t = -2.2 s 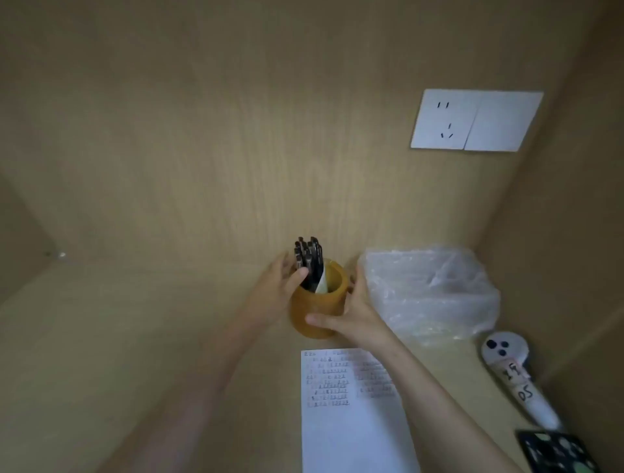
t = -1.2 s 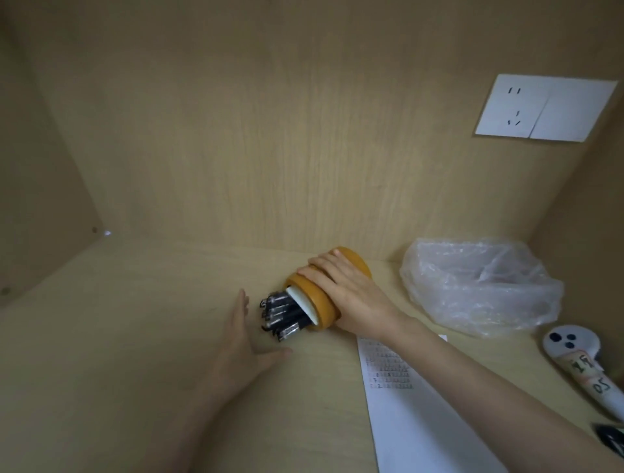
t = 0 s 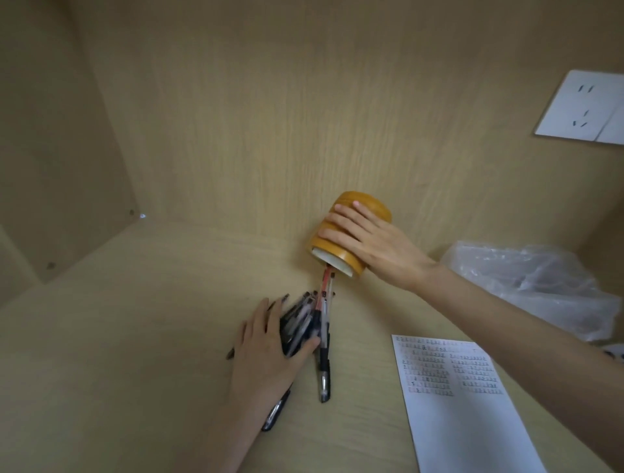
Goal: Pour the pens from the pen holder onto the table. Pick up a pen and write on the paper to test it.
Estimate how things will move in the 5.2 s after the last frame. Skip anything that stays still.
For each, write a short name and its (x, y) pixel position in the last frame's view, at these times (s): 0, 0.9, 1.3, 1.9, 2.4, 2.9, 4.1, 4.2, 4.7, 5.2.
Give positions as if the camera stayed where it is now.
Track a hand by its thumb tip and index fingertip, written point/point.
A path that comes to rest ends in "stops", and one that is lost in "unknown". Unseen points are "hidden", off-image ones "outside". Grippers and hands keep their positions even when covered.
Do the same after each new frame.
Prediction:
orange pen holder: (350, 234) (405, 273) stops
bunch of black and red pens: (297, 336) (295, 332) (285, 345) stops
clear pen with black grip: hidden (362, 378) (369, 368) (416, 346) (434, 350) (491, 342) (520, 375) stops
left hand: (316, 332)/(277, 288) (318, 329)/(290, 308) (380, 377)/(349, 367) (406, 366)/(388, 361) (417, 363)/(414, 356) (429, 384)/(416, 368) (448, 430)/(439, 388) stops
right hand: (357, 242)/(324, 224) (385, 280)/(420, 248) (395, 288)/(427, 262) (407, 341)/(403, 354) (432, 338)/(428, 365) (502, 333)/(481, 318) (477, 367)/(487, 392) (477, 367)/(486, 392) (476, 367)/(488, 394) (479, 367)/(494, 396)

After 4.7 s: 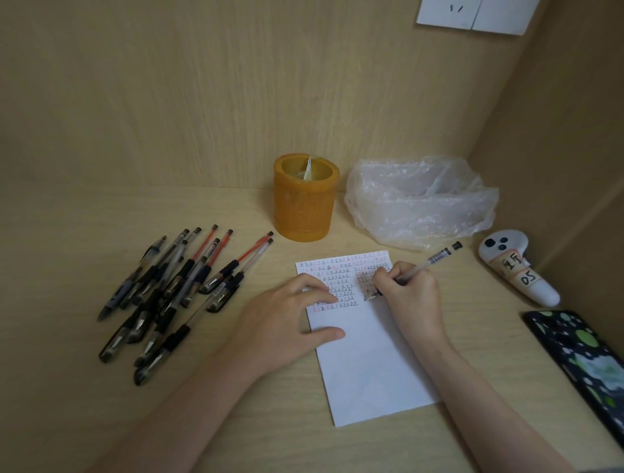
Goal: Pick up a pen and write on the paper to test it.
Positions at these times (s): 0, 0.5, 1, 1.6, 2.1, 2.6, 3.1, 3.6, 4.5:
clear pen with black grip: (413, 272) (415, 271) (415, 272) (414, 272) (414, 273) (413, 273) (416, 272) (416, 271) (441, 271)
right hand: (377, 272)/(387, 294) (381, 272)/(391, 294) (379, 276)/(392, 296) (380, 275)/(393, 294) (378, 277)/(387, 296) (376, 276)/(385, 296) (380, 276)/(390, 294) (380, 277)/(393, 295) (403, 262)/(419, 280)

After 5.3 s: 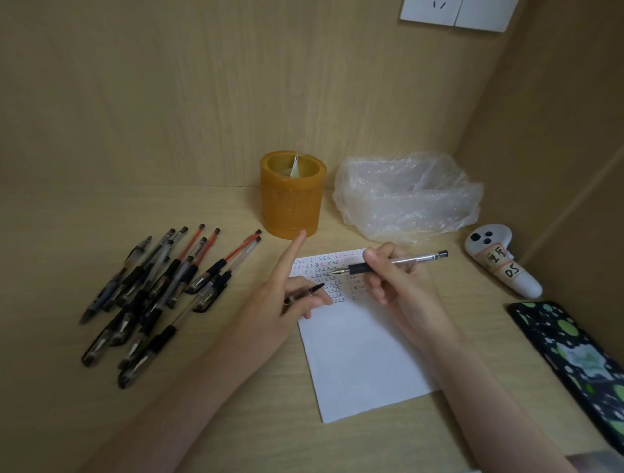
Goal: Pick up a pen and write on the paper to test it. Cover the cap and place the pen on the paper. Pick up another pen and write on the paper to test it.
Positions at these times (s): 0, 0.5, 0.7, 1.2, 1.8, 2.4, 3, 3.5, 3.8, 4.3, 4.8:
clear pen with black grip: (389, 263) (369, 277) (363, 279) (348, 280) (338, 271) (330, 240) stops
clear pen with black grip: (227, 274) (227, 274) (227, 274) (227, 274) (227, 274) (232, 265) (311, 270) (339, 279) (345, 279) (412, 260) (411, 266)
left hand: (324, 294)/(307, 225) (333, 304)/(320, 237) (332, 303)/(337, 255) (324, 298)/(312, 309) (328, 294)/(315, 305) (229, 279)/(244, 255) (300, 285)/(314, 257) (323, 293)/(321, 293) (325, 291)/(325, 288) (329, 305)/(315, 282) (331, 320)/(318, 300)
right hand: (362, 250)/(382, 270) (338, 278)/(356, 287) (336, 289)/(344, 286) (345, 275)/(350, 279) (335, 268)/(334, 270) (329, 229)/(324, 244) (317, 263)/(304, 261) (345, 265)/(329, 274) (344, 261)/(336, 276) (398, 247)/(364, 242) (369, 261)/(381, 286)

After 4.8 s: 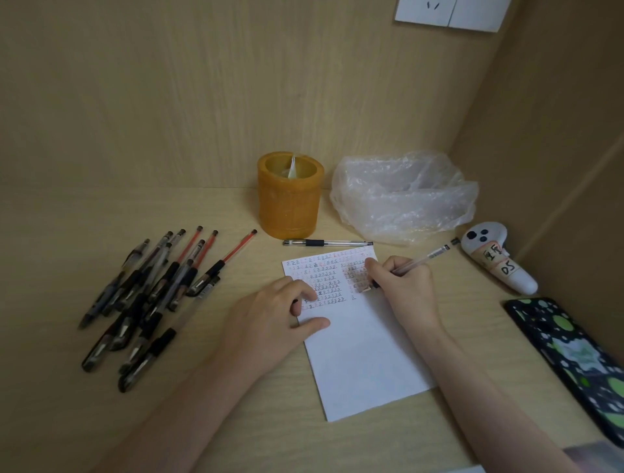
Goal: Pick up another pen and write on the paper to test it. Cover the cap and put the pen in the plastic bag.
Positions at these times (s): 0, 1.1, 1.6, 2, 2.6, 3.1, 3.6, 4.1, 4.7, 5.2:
clear pen with black grip: (409, 265) (406, 269) (405, 270) (406, 269) (422, 267) (389, 274) (393, 274) (384, 275) (359, 274) (358, 273)
left hand: (332, 320)/(318, 301) (330, 318)/(317, 301) (330, 318)/(318, 301) (330, 318)/(318, 301) (309, 300)/(317, 275) (334, 306)/(313, 228) (329, 300)/(311, 227) (331, 301)/(310, 227) (320, 294)/(327, 273) (337, 301)/(329, 284)
right hand: (368, 261)/(380, 286) (367, 264)/(377, 289) (369, 270)/(377, 291) (366, 267)/(376, 291) (373, 250)/(384, 273) (363, 261)/(384, 277) (360, 263)/(385, 278) (362, 262)/(387, 280) (363, 263)/(342, 271) (346, 270)/(348, 275)

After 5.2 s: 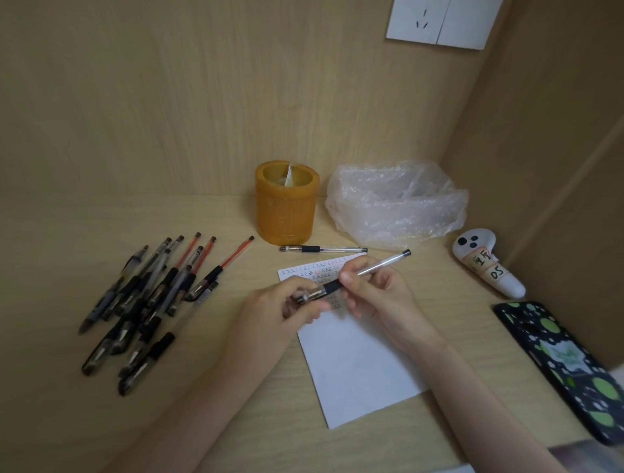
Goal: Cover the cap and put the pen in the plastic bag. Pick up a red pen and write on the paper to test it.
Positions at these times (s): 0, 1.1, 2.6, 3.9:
clear pen with black grip: (352, 277) (394, 199) stops
red pen with black grip: (220, 267) (224, 260) (323, 270) (334, 286)
left hand: (332, 304)/(324, 287) (241, 284)/(247, 258) (299, 280)/(306, 276) (325, 304)/(313, 296)
right hand: (341, 274)/(343, 279) (371, 212)/(359, 207) (335, 265)/(324, 264) (322, 286)/(336, 284)

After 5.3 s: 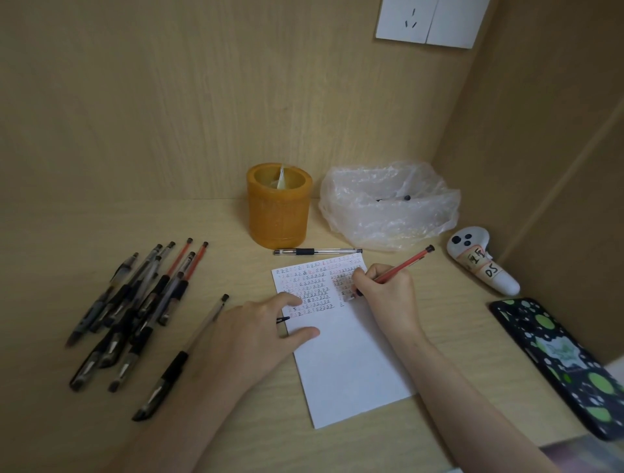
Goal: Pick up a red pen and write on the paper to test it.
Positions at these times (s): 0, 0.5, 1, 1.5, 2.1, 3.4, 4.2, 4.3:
red pen with black grip: (392, 273) (390, 273) (392, 274) (391, 272) (393, 273) (392, 272) (400, 263) (385, 262)
left hand: (322, 325)/(303, 293) (323, 324)/(303, 292) (323, 324)/(304, 292) (323, 323)/(304, 293) (321, 323)/(303, 293) (323, 323)/(304, 292) (296, 293)/(302, 258) (296, 295)/(303, 254)
right hand: (356, 274)/(365, 296) (355, 276)/(366, 296) (358, 276)/(367, 296) (356, 279)/(368, 295) (357, 278)/(364, 296) (358, 279)/(372, 294) (374, 241)/(354, 259) (364, 246)/(344, 258)

